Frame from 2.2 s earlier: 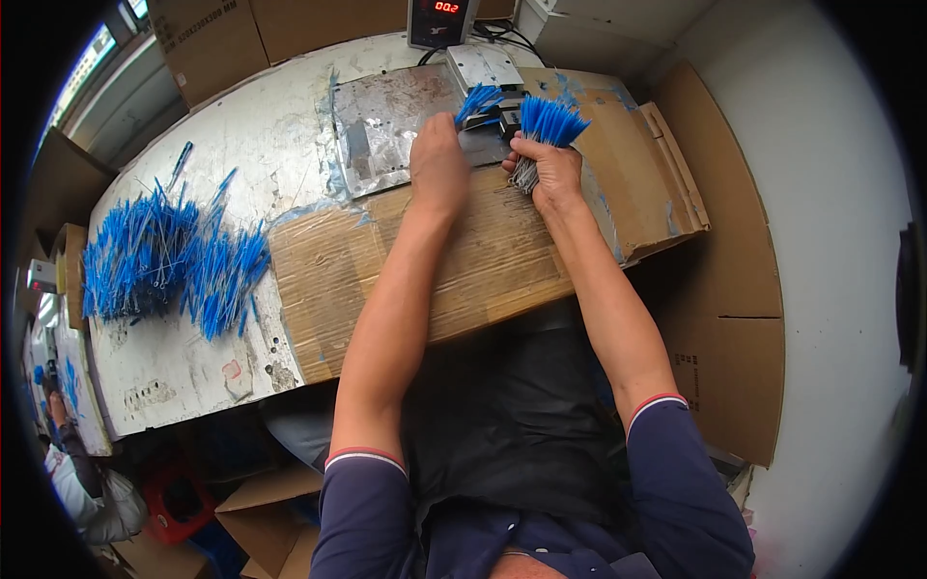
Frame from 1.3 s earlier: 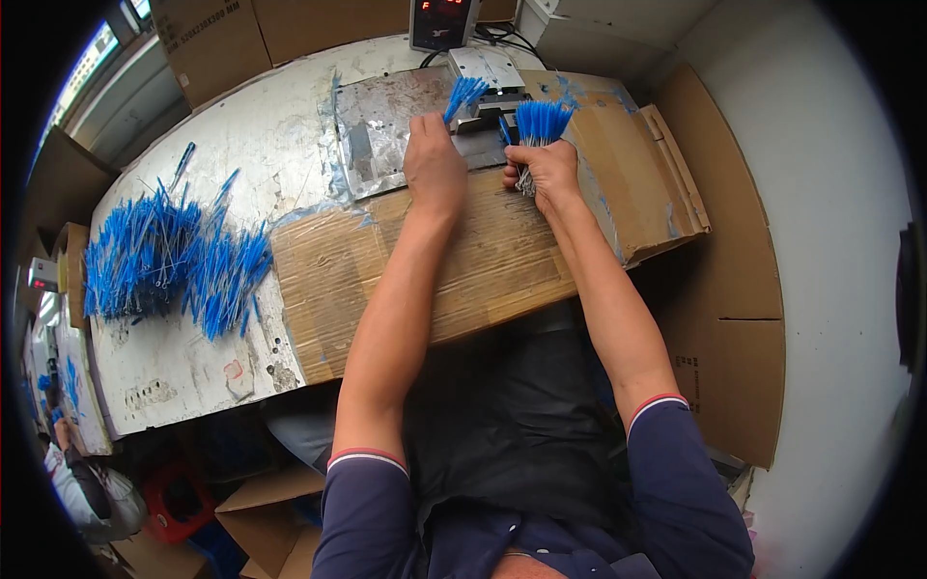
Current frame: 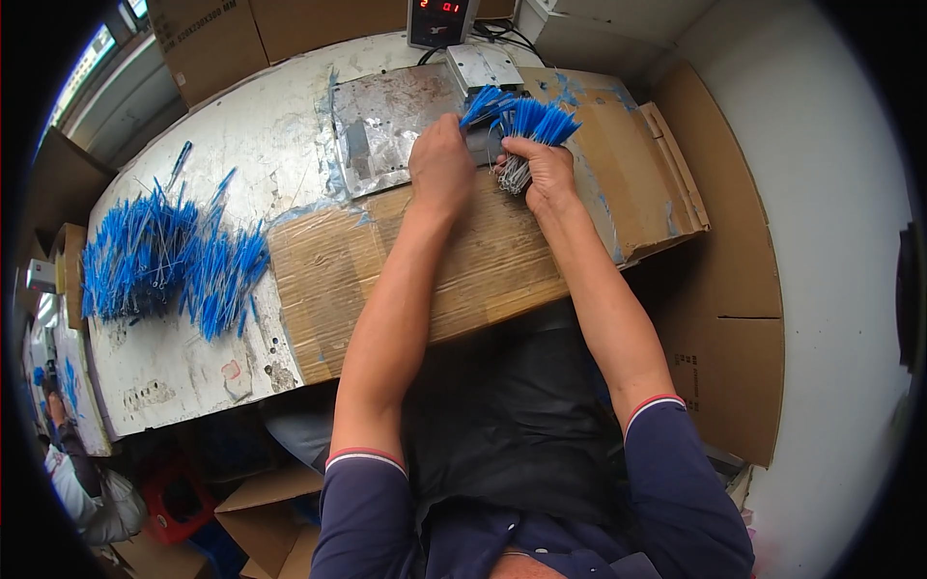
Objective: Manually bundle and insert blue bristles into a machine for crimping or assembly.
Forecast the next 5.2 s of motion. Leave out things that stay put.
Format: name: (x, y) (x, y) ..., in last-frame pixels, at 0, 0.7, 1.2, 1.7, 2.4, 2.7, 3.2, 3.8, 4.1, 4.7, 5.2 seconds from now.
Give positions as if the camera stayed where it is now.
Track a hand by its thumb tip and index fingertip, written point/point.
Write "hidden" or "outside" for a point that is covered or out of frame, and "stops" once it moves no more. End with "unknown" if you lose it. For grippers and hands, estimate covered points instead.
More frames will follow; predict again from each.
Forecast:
small bunch of blue bristles: (482, 107) (487, 111) (467, 110) (429, 101) (383, 107) (412, 101) (451, 107) (475, 112) (492, 120) (497, 116) (499, 126)
large bundle of blue bristles: (533, 138) (517, 149) (526, 153) (528, 156) (559, 171) (545, 158) (531, 153) (560, 154) (583, 145) (611, 140) (577, 161)
left hand: (458, 134)/(459, 126) (474, 135)/(469, 131) (480, 133)/(473, 124) (451, 127)/(450, 122) (410, 120)/(408, 116) (430, 123)/(429, 119) (466, 132)/(467, 128) (484, 140)/(489, 135) (499, 155)/(502, 146) (488, 149)/(493, 142) (506, 160)/(511, 156)
right hand: (505, 140)/(508, 138) (487, 151)/(493, 144) (496, 151)/(498, 148) (498, 154)/(503, 149) (524, 156)/(528, 154) (513, 152)/(517, 152) (498, 153)/(502, 154) (521, 141)/(528, 142) (546, 126)/(553, 127) (580, 118)/(588, 120) (553, 136)/(553, 135)

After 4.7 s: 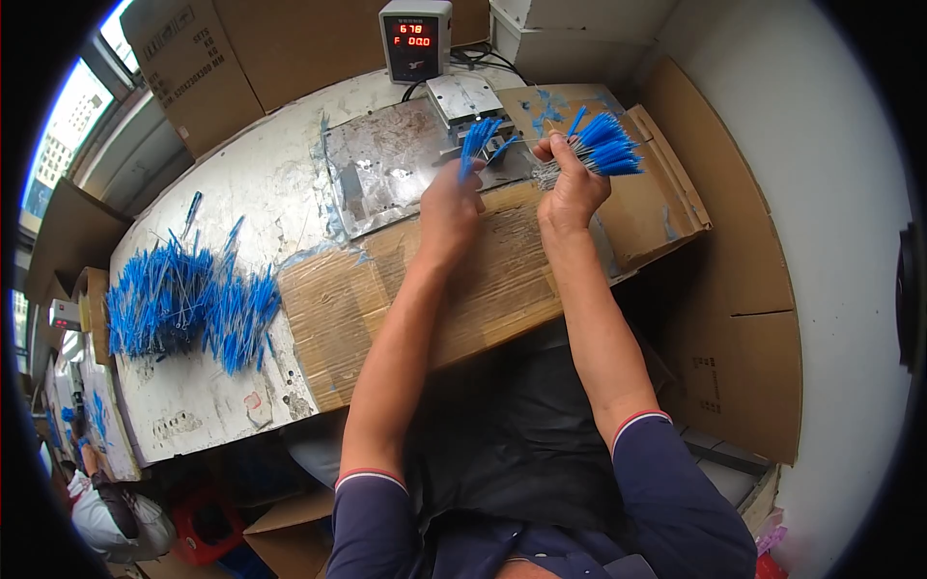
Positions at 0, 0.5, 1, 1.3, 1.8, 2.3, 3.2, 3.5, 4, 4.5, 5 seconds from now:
small bunch of blue bristles: (478, 145) (480, 155) (435, 140) (433, 142) (414, 136) (393, 139) (457, 145) (456, 146) (424, 134) (430, 132) (452, 137)
large bundle of blue bristles: (591, 153) (563, 178) (554, 156) (509, 177) (520, 171) (517, 147) (539, 163) (536, 165) (513, 158) (513, 146) (521, 157)
left hand: (473, 178)/(478, 170) (490, 188)/(496, 183) (455, 170)/(460, 166) (454, 167)/(459, 163) (434, 164)/(434, 159) (411, 162)/(413, 154) (443, 176)/(442, 165) (434, 178)/(437, 166) (419, 166)/(419, 158) (423, 164)/(420, 153) (438, 169)/(436, 158)
right hand: (557, 136)/(566, 136) (536, 156)/(537, 155) (532, 160)/(536, 155) (489, 194)/(487, 184) (490, 185)/(499, 183) (492, 167)/(500, 172) (509, 160)/(514, 161) (514, 162)/(517, 162) (494, 173)/(496, 182) (487, 163)/(492, 169) (494, 165)/(499, 166)

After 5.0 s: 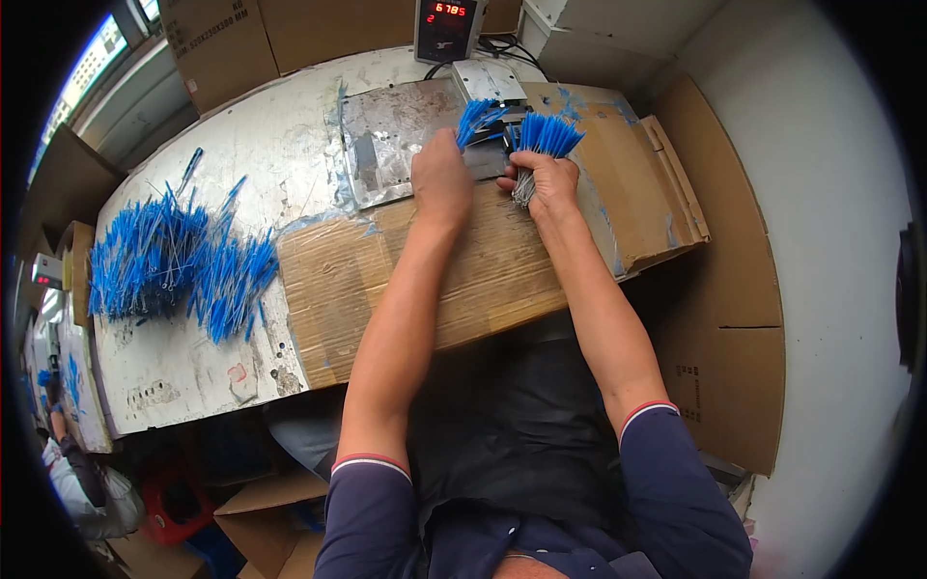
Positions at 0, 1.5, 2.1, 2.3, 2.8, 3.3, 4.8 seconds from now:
small bunch of blue bristles: (475, 120) (471, 118) (481, 125) (484, 130) (447, 116) (473, 122) (457, 110)
left hand: (456, 150)/(456, 139) (450, 146)/(449, 134) (457, 152)/(458, 142) (459, 154)/(462, 145) (432, 143)/(431, 139) (450, 148)/(451, 137) (441, 143)/(441, 127)

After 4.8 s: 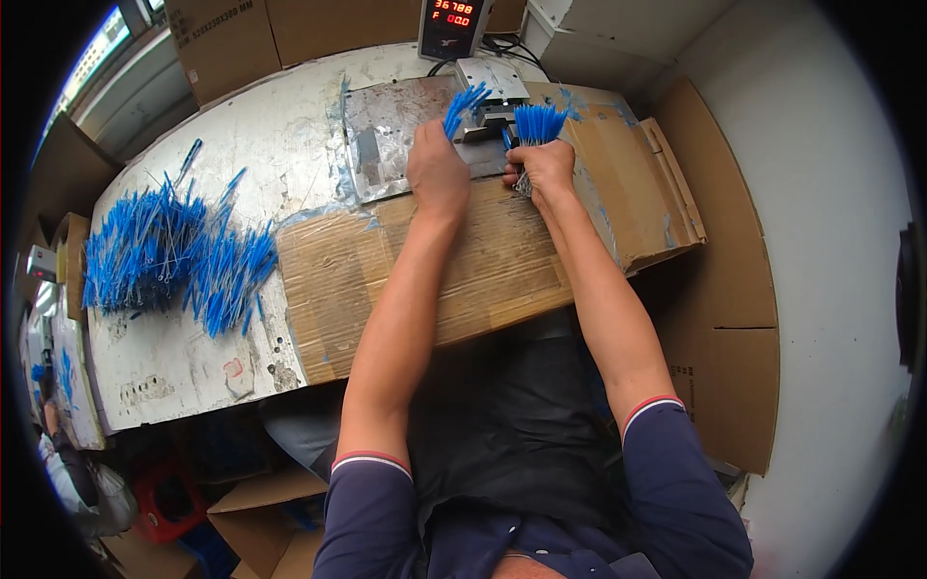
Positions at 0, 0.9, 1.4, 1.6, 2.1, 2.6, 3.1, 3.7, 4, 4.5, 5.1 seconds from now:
small bunch of blue bristles: (461, 107) (481, 118) (478, 117) (473, 105) (484, 106) (474, 105) (452, 101) (452, 101) (472, 109) (486, 116) (484, 122)
large bundle of blue bristles: (536, 138) (546, 153) (543, 152) (532, 155) (524, 165) (528, 162) (537, 143) stops
left hand: (444, 139)/(445, 124) (458, 144)/(458, 134) (456, 150)/(458, 137) (458, 135)/(455, 130) (472, 132)/(469, 128) (468, 135)/(463, 130) (450, 128)/(448, 128) (447, 136)/(437, 126) (457, 134)/(451, 131) (464, 146)/(464, 137) (455, 150)/(458, 142)
right hand: (509, 152)/(514, 155) (526, 155)/(526, 157) (518, 160)/(521, 164) (509, 166)/(512, 165) (498, 172)/(499, 169) (502, 173)/(505, 173) (512, 153)/(516, 158) (511, 155)/(516, 160) (514, 149)/(518, 152) (518, 160)/(522, 161) (514, 161)/(519, 163)

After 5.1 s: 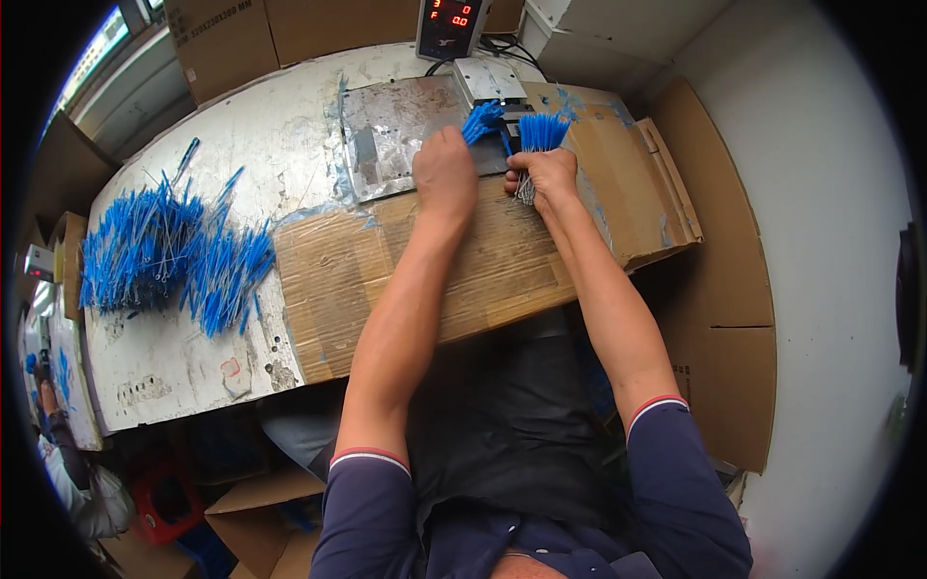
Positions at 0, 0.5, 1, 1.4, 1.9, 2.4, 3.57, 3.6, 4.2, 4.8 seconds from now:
small bunch of blue bristles: (481, 122) (472, 112) (485, 120) (486, 121) (485, 120) (457, 105) (479, 113) (479, 113) (484, 120) (477, 105)
large bundle of blue bristles: (539, 146) (535, 138) (537, 149) (537, 151) (538, 150) (536, 146) (542, 152) (542, 152) (539, 153) (516, 160)
left hand: (453, 149)/(456, 141) (447, 139)/(449, 128) (461, 146)/(460, 140) (463, 148)/(462, 140) (460, 147)/(462, 139) (453, 141)/(442, 131) (458, 144)/(458, 136) (459, 144)/(459, 137) (457, 147)/(461, 137) (471, 132)/(468, 129)
right hand: (511, 160)/(517, 162) (505, 146)/(512, 149) (512, 149)/(516, 150) (514, 155)/(517, 155) (514, 154)/(513, 156) (508, 155)/(514, 156) (517, 153)/(521, 154) (517, 154)/(521, 156) (520, 156)/(519, 160) (494, 171)/(496, 163)

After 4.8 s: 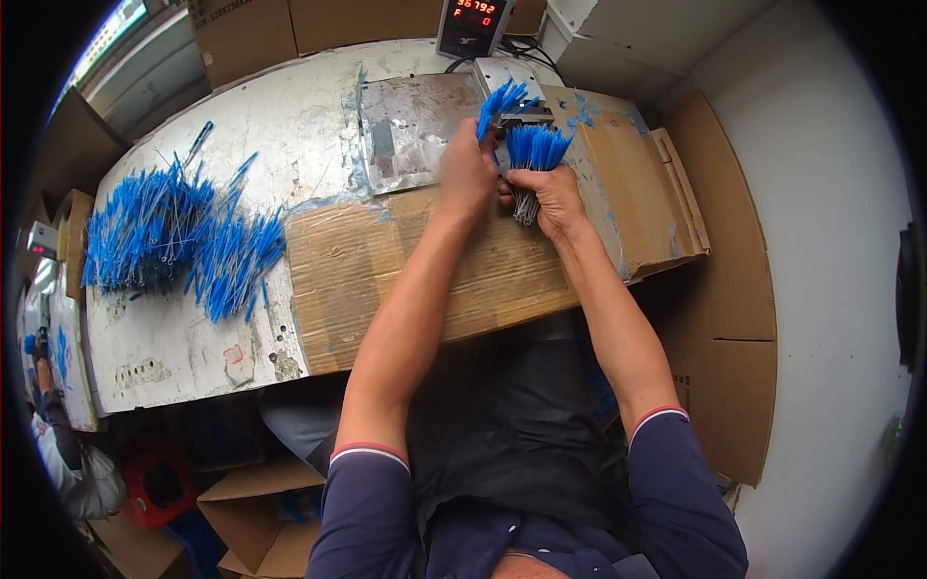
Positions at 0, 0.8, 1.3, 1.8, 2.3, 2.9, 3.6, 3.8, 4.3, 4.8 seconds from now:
small bunch of blue bristles: (497, 106) (473, 98) (492, 109) (492, 109) (505, 120) (490, 105) (459, 96) (424, 93) (422, 92) (429, 96)
large bundle of blue bristles: (533, 162) (553, 150) (555, 151) (553, 147) (554, 155) (543, 158) (539, 164) (513, 170) (531, 163) (546, 142)
left hand: (489, 131)/(486, 129) (468, 124)/(461, 125) (469, 140)/(472, 127) (470, 137)/(471, 128) (479, 148)/(482, 137) (476, 136)/(473, 130) (464, 123)/(463, 123) (441, 119)/(440, 118) stops
right hand: (510, 172)/(513, 165) (528, 158)/(531, 160) (528, 154)/(533, 156) (527, 148)/(533, 152) (531, 156)/(535, 155) (524, 165)/(524, 169) (512, 171)/(518, 172) (493, 190)/(504, 190) (530, 180)/(536, 175) (527, 162)/(535, 170)

